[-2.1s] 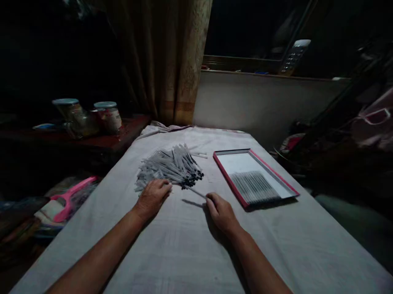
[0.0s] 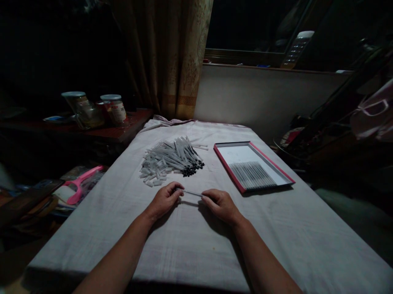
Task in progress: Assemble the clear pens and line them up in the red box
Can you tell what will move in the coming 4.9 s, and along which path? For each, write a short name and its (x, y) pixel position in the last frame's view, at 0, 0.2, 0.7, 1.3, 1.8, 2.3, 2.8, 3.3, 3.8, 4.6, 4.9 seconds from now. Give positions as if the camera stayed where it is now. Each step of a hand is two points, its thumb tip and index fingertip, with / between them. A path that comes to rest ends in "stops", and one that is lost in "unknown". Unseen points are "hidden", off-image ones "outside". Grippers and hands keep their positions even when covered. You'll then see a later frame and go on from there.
clear pen: (195, 194) (194, 195) (192, 195) (191, 195) (261, 153) (266, 170) stops
clear pen cap: (181, 191) (181, 192) (181, 194) (182, 192) (252, 145) hidden hidden hidden hidden hidden hidden
clear pen barrel: hidden hidden hidden hidden hidden hidden hidden hidden (191, 158) (177, 176) (175, 177)
left hand: (185, 192)/(183, 190) (186, 193)/(184, 191) (187, 195)/(184, 193) (187, 194)/(186, 190) (182, 186)/(181, 179) (183, 185)/(181, 181) (180, 183)/(179, 180) (157, 165)/(172, 166) (157, 162)/(172, 165) (174, 180)/(177, 179) (174, 180)/(177, 177)
right hand: (203, 198)/(199, 198) (203, 197)/(199, 200) (200, 199)/(196, 201) (197, 199)/(192, 201) (266, 161)/(266, 160) (270, 176)/(266, 173) (270, 171)/(268, 168) (196, 157)/(197, 158) (191, 159)/(194, 160) (190, 160)/(188, 165) (194, 158)/(194, 159)

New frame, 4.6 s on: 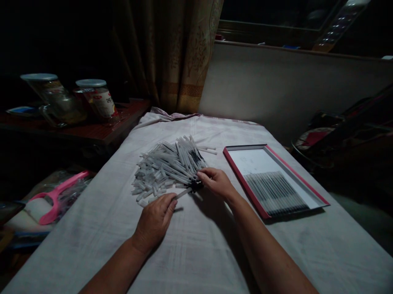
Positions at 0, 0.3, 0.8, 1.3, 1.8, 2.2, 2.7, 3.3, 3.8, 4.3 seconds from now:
clear pen barrel: (180, 195) (178, 196) (177, 195) (177, 192) (177, 193) (181, 194) (179, 195) (179, 194) (189, 203) (190, 205)
black ink refill: hidden hidden (205, 165) (214, 175) (214, 176) (190, 190) hidden hidden hidden hidden
black pen end plug: hidden hidden hidden hidden hidden hidden hidden (193, 188) (203, 203) (202, 206)
left hand: (176, 202)/(180, 198) (177, 202)/(180, 195) (175, 202)/(181, 191) (171, 198)/(178, 188) (172, 198)/(178, 189) (175, 201)/(181, 192) (174, 200)/(180, 193) (174, 200)/(179, 193) (181, 207)/(188, 199) (183, 210)/(189, 202)
right hand: (197, 173)/(194, 178) (200, 166)/(200, 166) (210, 166)/(207, 166) (224, 164)/(221, 170) (225, 165)/(223, 170) (199, 189)/(193, 186) (193, 192)/(190, 190) (193, 192)/(189, 189) (204, 206)/(201, 201) (203, 206)/(201, 210)

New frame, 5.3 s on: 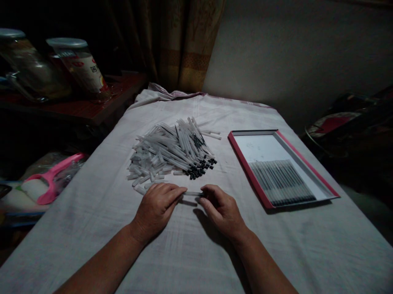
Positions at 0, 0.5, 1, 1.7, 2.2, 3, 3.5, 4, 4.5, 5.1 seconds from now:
clear pen barrel: (188, 194) (188, 195) (188, 195) (190, 198) (190, 199) (195, 187) (198, 192) (193, 194) (192, 199) (234, 170)
black pen end plug: (203, 194) (201, 196) (201, 195) (204, 200) (203, 198) (210, 190) (216, 194) (209, 196) hidden hidden
clear pen cap: hidden hidden hidden hidden hidden (159, 186) (172, 188) (177, 192) (179, 199) (217, 161)
left hand: (181, 197)/(187, 190) (181, 199)/(187, 191) (181, 198)/(188, 192) (183, 200)/(189, 195) (187, 202)/(192, 197) (162, 186)/(163, 182) (171, 189)/(173, 186) (176, 194)/(181, 190) (181, 201)/(185, 198) (181, 197)/(184, 186)
right hand: (203, 198)/(200, 194) (204, 198)/(200, 201) (204, 198)/(200, 198) (205, 198)/(209, 214) (204, 198)/(199, 201) (211, 192)/(206, 190) (219, 193)/(212, 193) (209, 197)/(202, 195) (206, 200)/(200, 204) (245, 180)/(237, 177)

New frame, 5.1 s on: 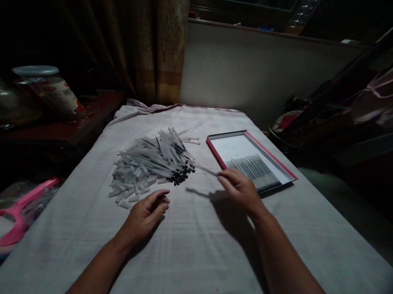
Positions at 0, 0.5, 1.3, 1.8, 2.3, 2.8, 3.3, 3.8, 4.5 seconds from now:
clear pen barrel: (207, 170) (271, 166) stops
clear pen barrel: hidden hidden hidden hidden (182, 158) (164, 192) (162, 190) (160, 191) (158, 189)
black ink refill: hidden hidden hidden hidden hidden hidden (184, 149) (190, 177) (189, 182)
left hand: (166, 204)/(169, 193) (168, 203)/(170, 198) (167, 203)/(171, 200) (157, 194)/(156, 206) (157, 194)/(158, 202) (158, 199)/(162, 192) (159, 197)/(163, 189) (154, 195)/(160, 188) (153, 194)/(159, 187)
right hand: (220, 177)/(215, 176) (274, 168)/(274, 167) unknown

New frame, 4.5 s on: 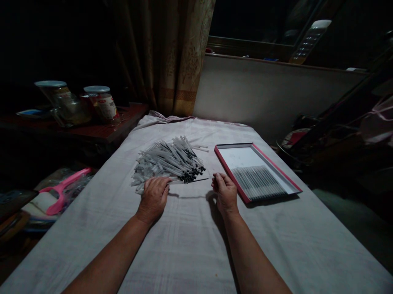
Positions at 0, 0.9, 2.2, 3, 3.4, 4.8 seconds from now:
clear pen barrel: (171, 183) (179, 190) (180, 188) (184, 190) (185, 190) (187, 194)
black ink refill: (198, 180) (184, 188) hidden hidden hidden hidden
black pen end plug: hidden hidden (191, 186) (191, 190) (190, 190) (193, 194)
left hand: (167, 186)/(172, 181) (176, 194)/(181, 189) (179, 192)/(184, 187) (181, 193)/(186, 188) (182, 192)/(186, 188) (185, 196)/(189, 193)
right hand: (215, 173)/(213, 175) (182, 194)/(181, 181) (191, 186)/(188, 185) (192, 185)/(192, 197) (192, 189)/(190, 193) (196, 194)/(193, 194)

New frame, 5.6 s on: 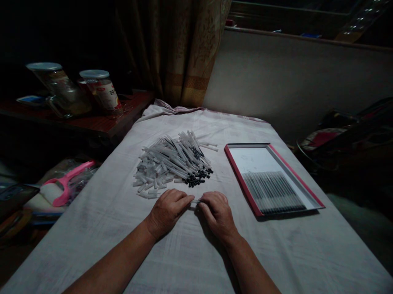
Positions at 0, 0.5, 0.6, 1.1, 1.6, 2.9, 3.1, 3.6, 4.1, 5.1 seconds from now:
clear pen barrel: (193, 202) (198, 198) (196, 198) (196, 200) (200, 198) (201, 194) (202, 195) (200, 198) (197, 201) (194, 205)
black pen end plug: (200, 201) hidden hidden hidden (215, 199) (217, 199) (220, 198) (218, 199) (213, 203) hidden
clear pen cap: hidden hidden hidden hidden hidden (160, 192) (177, 192) (180, 195) (183, 199) (183, 202)
left hand: (189, 205)/(195, 198) (187, 200)/(186, 198) (186, 199)/(185, 197) (186, 199)/(185, 197) (187, 201)/(186, 198) (160, 191)/(161, 187) (174, 195)/(178, 191) (178, 197)/(182, 194) (180, 201)/(184, 198) (182, 202)/(185, 201)
right hand: (202, 203)/(199, 204) (218, 197)/(213, 201) (217, 197)/(212, 204) (214, 199)/(210, 203) (215, 202)/(210, 204) (216, 200)/(215, 197) (221, 199)/(218, 196) (218, 199)/(216, 197) (212, 205)/(209, 201) (207, 207)/(200, 208)

